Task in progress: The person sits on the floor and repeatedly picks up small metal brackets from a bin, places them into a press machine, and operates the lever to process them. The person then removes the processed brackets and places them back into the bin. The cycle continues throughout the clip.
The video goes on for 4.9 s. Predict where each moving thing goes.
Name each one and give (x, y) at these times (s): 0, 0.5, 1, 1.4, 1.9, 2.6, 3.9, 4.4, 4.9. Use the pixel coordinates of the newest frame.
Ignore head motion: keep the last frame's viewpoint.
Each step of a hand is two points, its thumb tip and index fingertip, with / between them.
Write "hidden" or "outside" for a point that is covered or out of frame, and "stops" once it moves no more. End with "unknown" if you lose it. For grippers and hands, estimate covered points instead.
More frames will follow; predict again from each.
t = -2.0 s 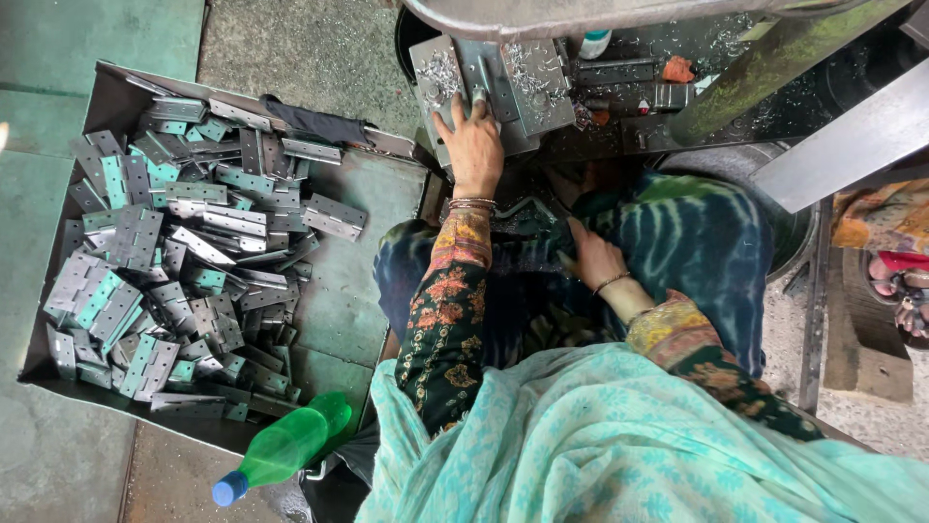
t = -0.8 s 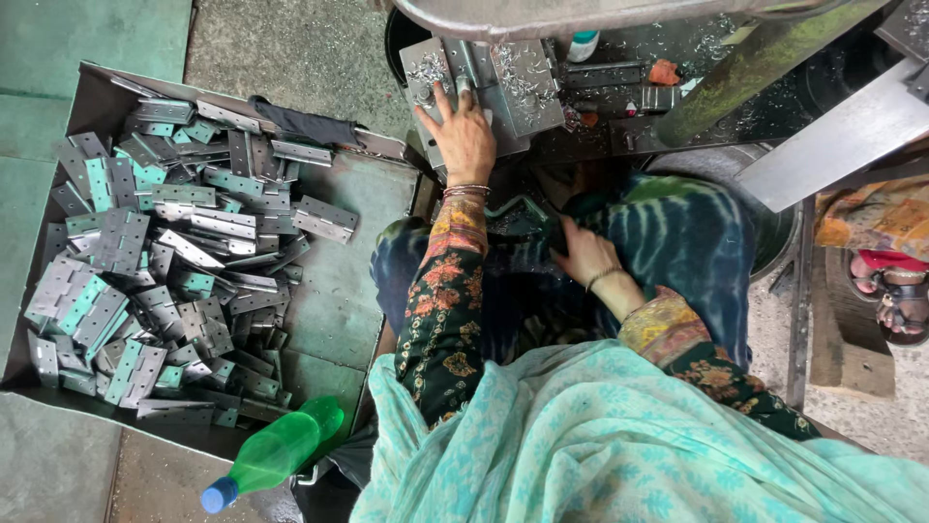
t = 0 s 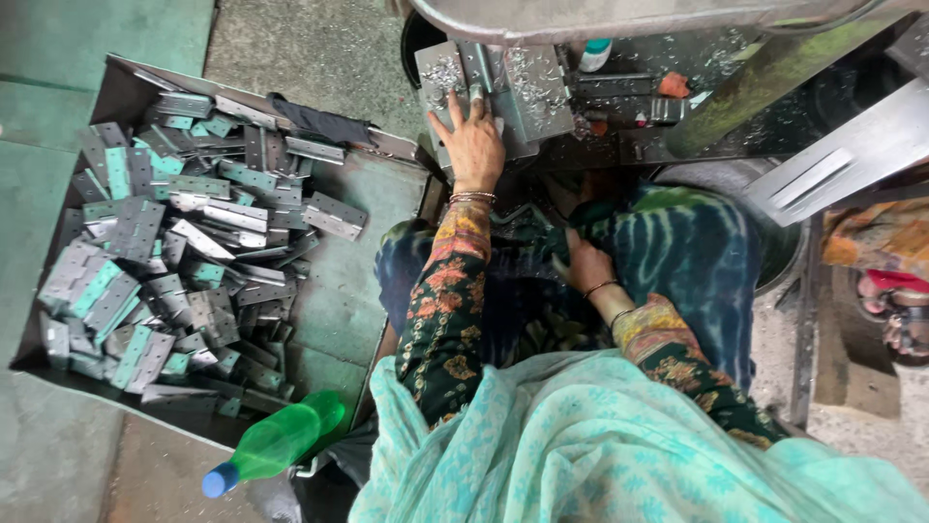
metal crank lever with black grip: (559, 241) (553, 217) (539, 232) (538, 232) (539, 224) (543, 229) (548, 229) (545, 239) (539, 236)
steel hinge bracket: (483, 70) (455, 52) (455, 52) (455, 52) (455, 52) (455, 52) (455, 52) (455, 52) hidden
steel hinge bracket: hidden hidden (309, 204) (319, 222) (461, 117) (465, 112) (474, 97) (471, 86) (462, 72)
left hand: (490, 116)/(480, 101) (379, 143)/(360, 122) (336, 211)/(301, 214) (331, 225)/(300, 235) (472, 166)/(464, 129) (486, 157)/(479, 143) (482, 134)/(479, 132) (478, 122)/(471, 112) (473, 113)/(463, 103)
right hand: (552, 255)/(568, 226) (560, 243)/(565, 212) (544, 256)/(545, 225) (540, 256)/(541, 228) (541, 246)/(547, 213) (539, 250)/(548, 215) (549, 252)/(561, 217) (541, 253)/(556, 216) (534, 255)/(549, 222)

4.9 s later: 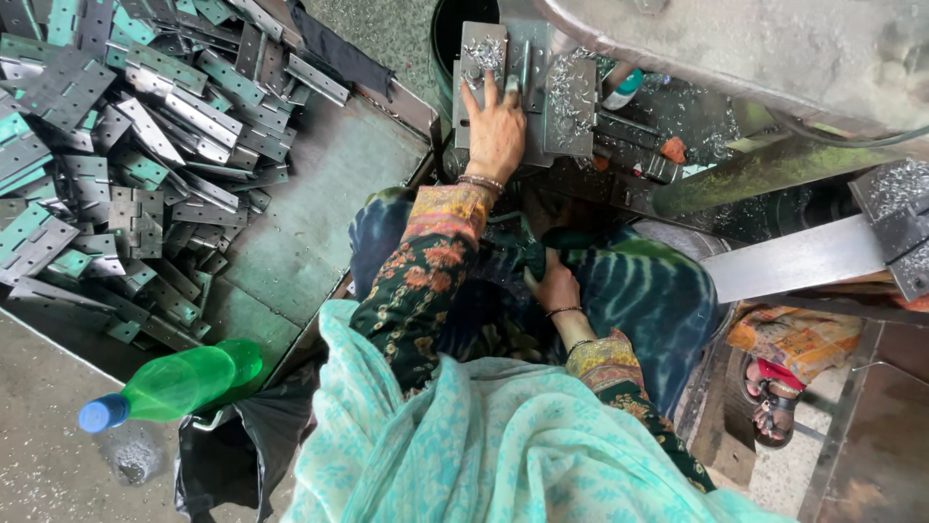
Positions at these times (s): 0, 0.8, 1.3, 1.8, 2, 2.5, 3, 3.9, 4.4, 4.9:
metal crank lever with black grip: (534, 256) (534, 261) (547, 240) (545, 240) (551, 232) (565, 260) (565, 260) (550, 249) (548, 257) (541, 258)
steel hinge bracket: (524, 74) (527, 61) (523, 109) (530, 131) (538, 131) (555, 137) (529, 124) (527, 109) (533, 104) (530, 84)
left hand: (520, 117)/(512, 104) (524, 115)/(518, 96) (518, 152)/(509, 142) (515, 162)/(518, 146) (513, 143)/(515, 128) (508, 126)/(501, 101) (527, 164)/(521, 143) (524, 154)/(517, 145) (524, 141)/(516, 135) (529, 129)/(520, 117)
right hand: (524, 272)/(546, 245) (524, 272)/(547, 250) (537, 257)/(560, 234) (536, 261)/(559, 240) (548, 222)/(566, 204) (570, 169)/(576, 149) (549, 203)/(550, 172) (544, 274)/(565, 235) (541, 278)/(562, 247) (533, 273)/(557, 242)

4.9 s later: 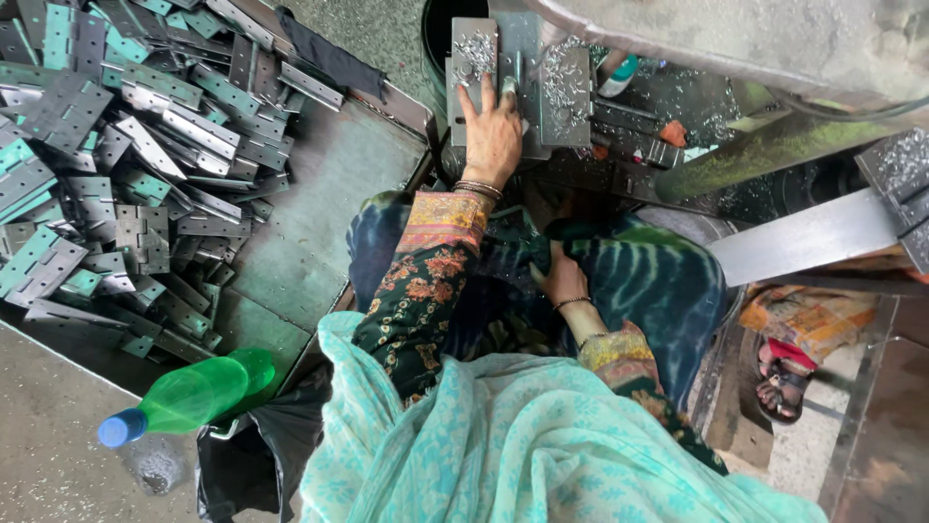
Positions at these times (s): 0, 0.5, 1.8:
metal crank lever with black grip: (539, 253) (537, 256) (547, 226)
steel hinge bracket: (518, 78) (518, 65) (489, 56)
left hand: (520, 124)/(510, 113) (519, 110)/(507, 110) (467, 98)/(457, 72)
right hand: (531, 268)/(554, 236) (530, 267)/(554, 240) (546, 248)/(559, 216)

